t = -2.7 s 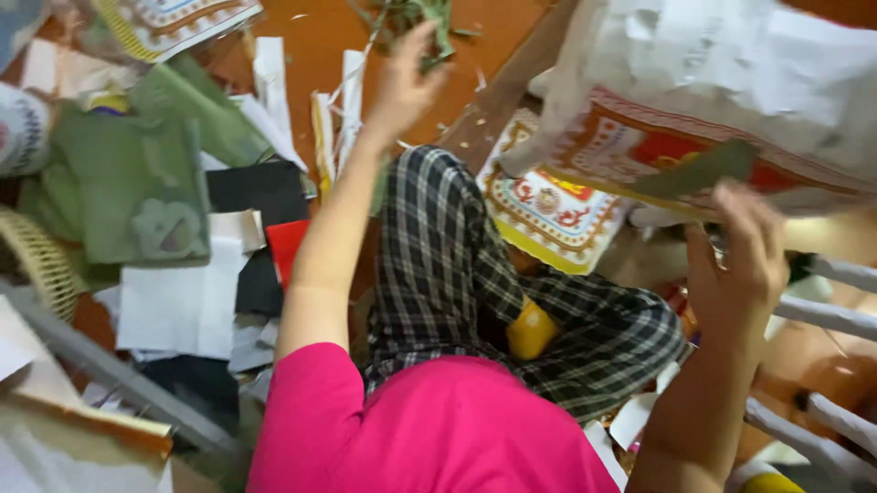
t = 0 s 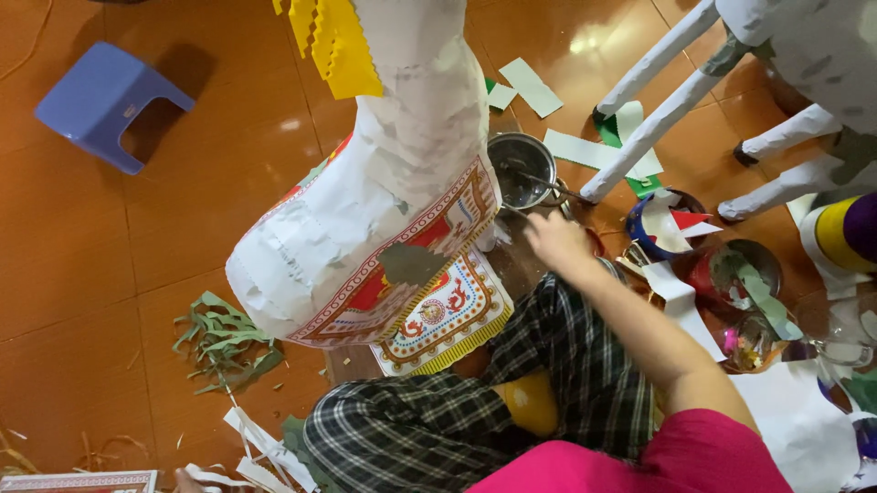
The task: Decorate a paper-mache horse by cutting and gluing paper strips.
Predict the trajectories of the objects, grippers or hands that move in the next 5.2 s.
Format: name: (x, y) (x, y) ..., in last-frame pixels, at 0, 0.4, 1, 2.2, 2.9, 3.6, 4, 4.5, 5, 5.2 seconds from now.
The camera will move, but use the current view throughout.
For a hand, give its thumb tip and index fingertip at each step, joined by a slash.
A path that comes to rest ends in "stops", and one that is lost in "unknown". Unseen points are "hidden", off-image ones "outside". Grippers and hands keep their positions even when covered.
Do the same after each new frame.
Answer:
wooden glue brush with white tip: (515, 211) (512, 217) (551, 249) (431, 334) (397, 452) (408, 360) (419, 380) (429, 396) (465, 308) (536, 190)
white fringed paper piece: hidden hidden outside (471, 425) (459, 488) (447, 467) (385, 428) (397, 398) (415, 389) (397, 383)
right hand: (533, 229)/(534, 216) (523, 226)/(518, 222) (542, 283)/(535, 281) (447, 401)/(454, 396) (458, 492)/(459, 488) (448, 433)/(449, 424) (475, 410)/(464, 406) (488, 403)/(465, 396) (519, 342)/(500, 325) (565, 241)/(556, 225)

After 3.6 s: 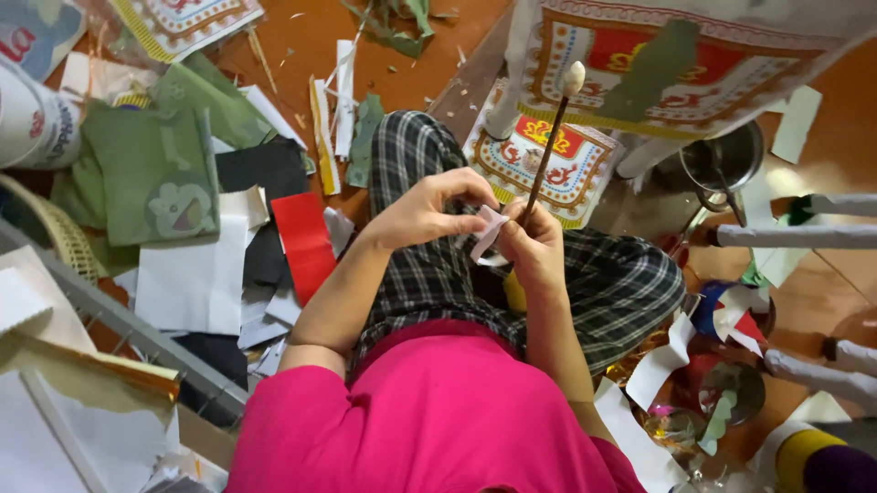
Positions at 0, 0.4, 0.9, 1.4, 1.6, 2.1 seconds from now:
wooden glue brush with white tip: (551, 144) (543, 163) (523, 186) (609, 171) (738, 173) (698, 192)
white fringed paper piece: (488, 233) (498, 155) (521, 152) (525, 169) (487, 166) (459, 183)
left hand: (483, 224)/(493, 202) (489, 134)/(492, 118) (503, 148)/(520, 112) (508, 157)/(525, 122) (475, 160)/(480, 133) (447, 166)/(449, 148)
right hand: (506, 220)/(508, 218) (547, 226)/(542, 216) (546, 239)/(545, 214) (603, 237)/(616, 209) (699, 229)/(708, 214) (565, 204)/(572, 190)

